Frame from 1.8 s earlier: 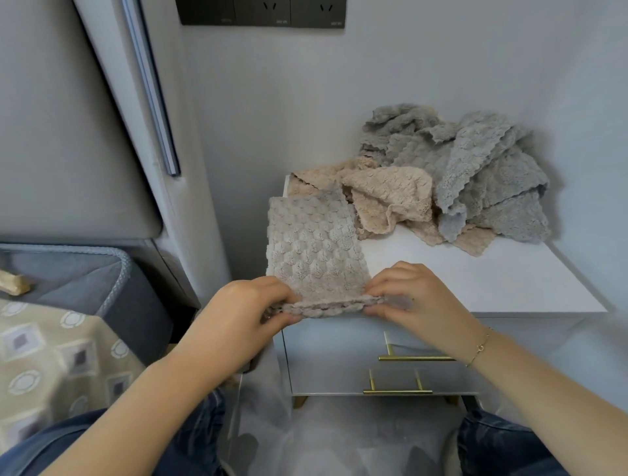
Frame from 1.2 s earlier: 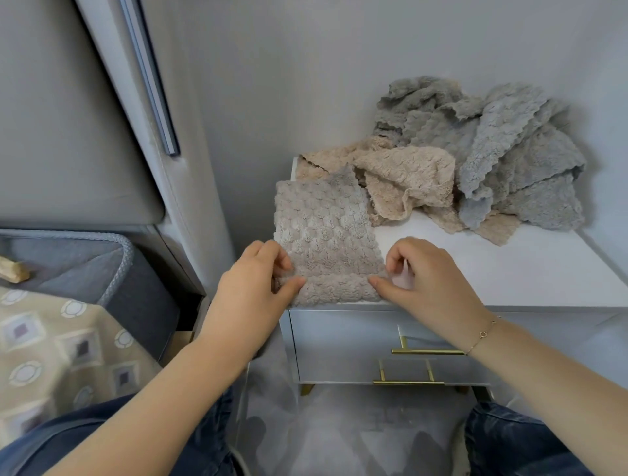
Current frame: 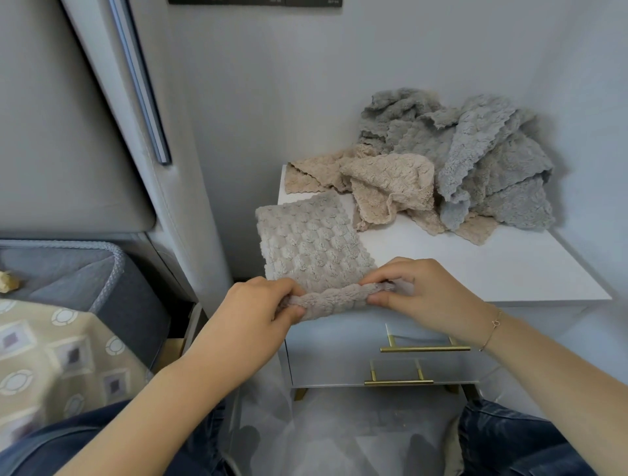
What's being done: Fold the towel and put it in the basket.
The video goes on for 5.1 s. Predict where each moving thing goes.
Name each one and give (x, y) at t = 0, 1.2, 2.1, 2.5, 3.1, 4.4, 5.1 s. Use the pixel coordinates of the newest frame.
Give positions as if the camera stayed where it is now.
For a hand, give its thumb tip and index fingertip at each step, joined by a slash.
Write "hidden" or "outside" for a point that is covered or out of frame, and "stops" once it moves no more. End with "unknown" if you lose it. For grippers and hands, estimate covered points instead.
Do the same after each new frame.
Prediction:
light gray textured towel: (316, 259) (317, 257) (321, 254) (319, 255) (320, 257) (318, 269) (324, 273)
left hand: (304, 297)/(310, 289) (287, 325)/(299, 303) (290, 260)/(279, 273) (288, 262)/(298, 264) (310, 308)/(309, 265) (296, 263)/(285, 272) (305, 305)/(310, 265)
right hand: (366, 298)/(356, 284) (366, 302)/(352, 280) (354, 264)/(368, 256) (356, 264)/(348, 256) (346, 294)/(342, 263) (353, 259)/(351, 251) (341, 290)/(337, 260)

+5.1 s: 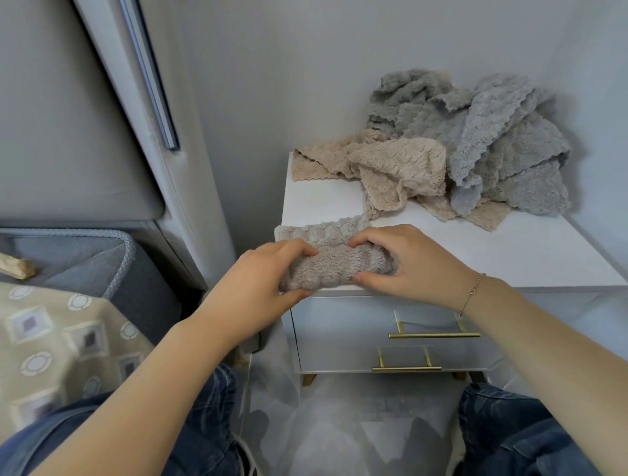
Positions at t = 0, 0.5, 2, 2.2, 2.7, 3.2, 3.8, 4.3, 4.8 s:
light gray textured towel: (333, 258) (331, 268) (323, 254) (316, 259) (343, 263) (552, 319) outside outside outside
left hand: (313, 289)/(319, 250) (315, 293)/(317, 260) (296, 233)/(276, 255) (296, 238)/(278, 262) (334, 255)/(316, 238) (518, 242)/(468, 244) outside outside outside
right hand: (350, 275)/(345, 245) (349, 272)/(346, 251) (347, 222)/(365, 219) (341, 237)/(328, 230) (350, 288)/(360, 260) (568, 288)/(504, 294) outside outside outside

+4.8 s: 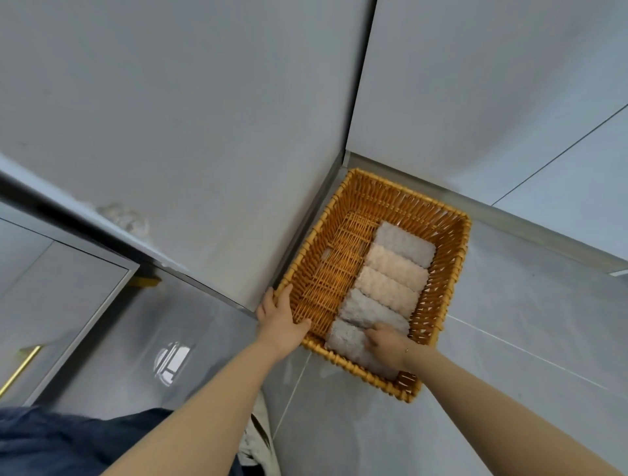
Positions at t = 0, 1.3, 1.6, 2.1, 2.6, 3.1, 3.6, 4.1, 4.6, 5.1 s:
light gray textured towel: (359, 348) (365, 364) (365, 364) hidden hidden hidden hidden hidden hidden hidden
left hand: (309, 316)/(287, 279) (289, 323)/(290, 308) (256, 321)/(268, 315) outside unknown
right hand: (367, 336)/(363, 334) (366, 335)/(352, 331) (309, 333)/(297, 332) outside unknown

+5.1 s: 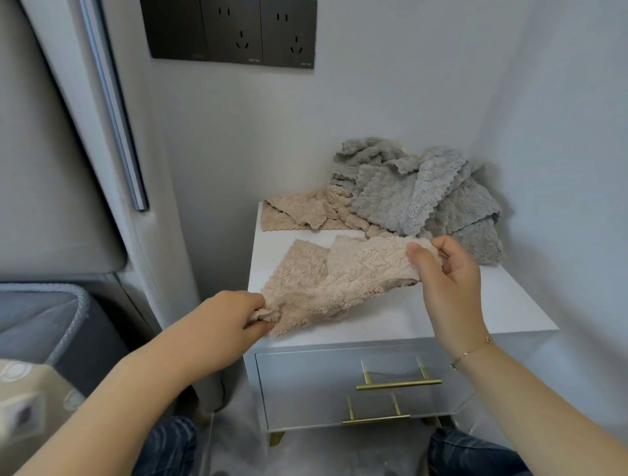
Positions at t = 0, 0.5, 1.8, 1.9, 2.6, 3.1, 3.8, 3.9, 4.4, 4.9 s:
beige textured towel: (339, 276) (341, 231) (340, 330) (339, 338) (325, 326) (320, 329) (319, 291) (321, 287) (323, 281) (319, 278)
left hand: (278, 314)/(252, 325) (264, 226)/(277, 221) (284, 346)/(264, 356) (288, 338)/(281, 352) (257, 287)/(239, 305) (258, 302)/(240, 321) (312, 207)/(305, 197) (318, 209)/(316, 193) (326, 284)/(321, 256) (344, 359)/(340, 310)
right hand: (409, 246)/(420, 266) (421, 211)/(418, 205) (446, 335)/(450, 348) (439, 327)/(459, 351) (396, 277)/(422, 297) (379, 286)/(381, 277) (376, 304)/(362, 299) (375, 299)/(360, 294) (389, 310)/(373, 295) (368, 351)/(351, 315)

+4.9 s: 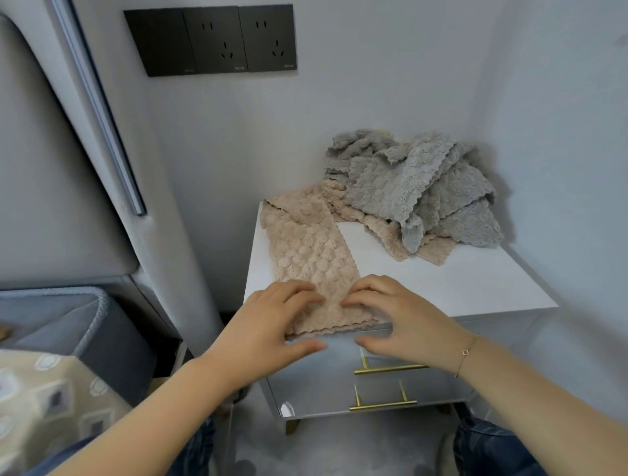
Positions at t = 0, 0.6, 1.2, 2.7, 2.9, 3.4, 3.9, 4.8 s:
beige textured towel: (314, 271) (307, 275) (306, 271) (310, 277) (313, 279) (312, 277) (313, 279) (313, 284)
left hand: (328, 341)/(327, 298) (302, 330)/(301, 330) (293, 313)/(287, 315) (296, 317)/(293, 309) (293, 304)/(287, 305) (292, 302)/(289, 293) (295, 343)/(300, 315) (290, 314)/(294, 322)
right hand: (353, 335)/(337, 301) (349, 324)/(352, 322) (346, 304)/(352, 300) (342, 312)/(345, 315) (340, 302)/(352, 314) (343, 301)/(349, 289) (341, 337)/(329, 305) (338, 303)/(356, 314)

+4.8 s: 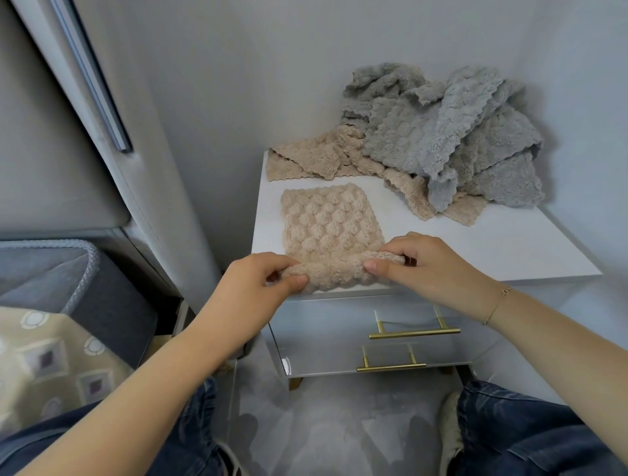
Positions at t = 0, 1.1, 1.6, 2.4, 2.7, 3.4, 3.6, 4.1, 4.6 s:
beige textured towel: (332, 239) (332, 240) (336, 255) (335, 249) (334, 246) (336, 245) (338, 255) (341, 268) (343, 261)
left hand: (305, 273)/(310, 281) (319, 304)/(317, 264) (310, 300)/(315, 276) (312, 266)/(304, 260) (312, 253)/(304, 259) (325, 294)/(315, 256) (310, 302)/(313, 266) (329, 296)/(330, 273) (319, 257)/(304, 255)
right hand: (363, 262)/(378, 275) (359, 294)/(345, 246) (372, 300)/(365, 274) (368, 267)/(377, 277) (366, 251)/(404, 272) (363, 278)/(352, 242) (369, 293)/(353, 253) (377, 294)/(364, 269) (368, 259)/(379, 265)

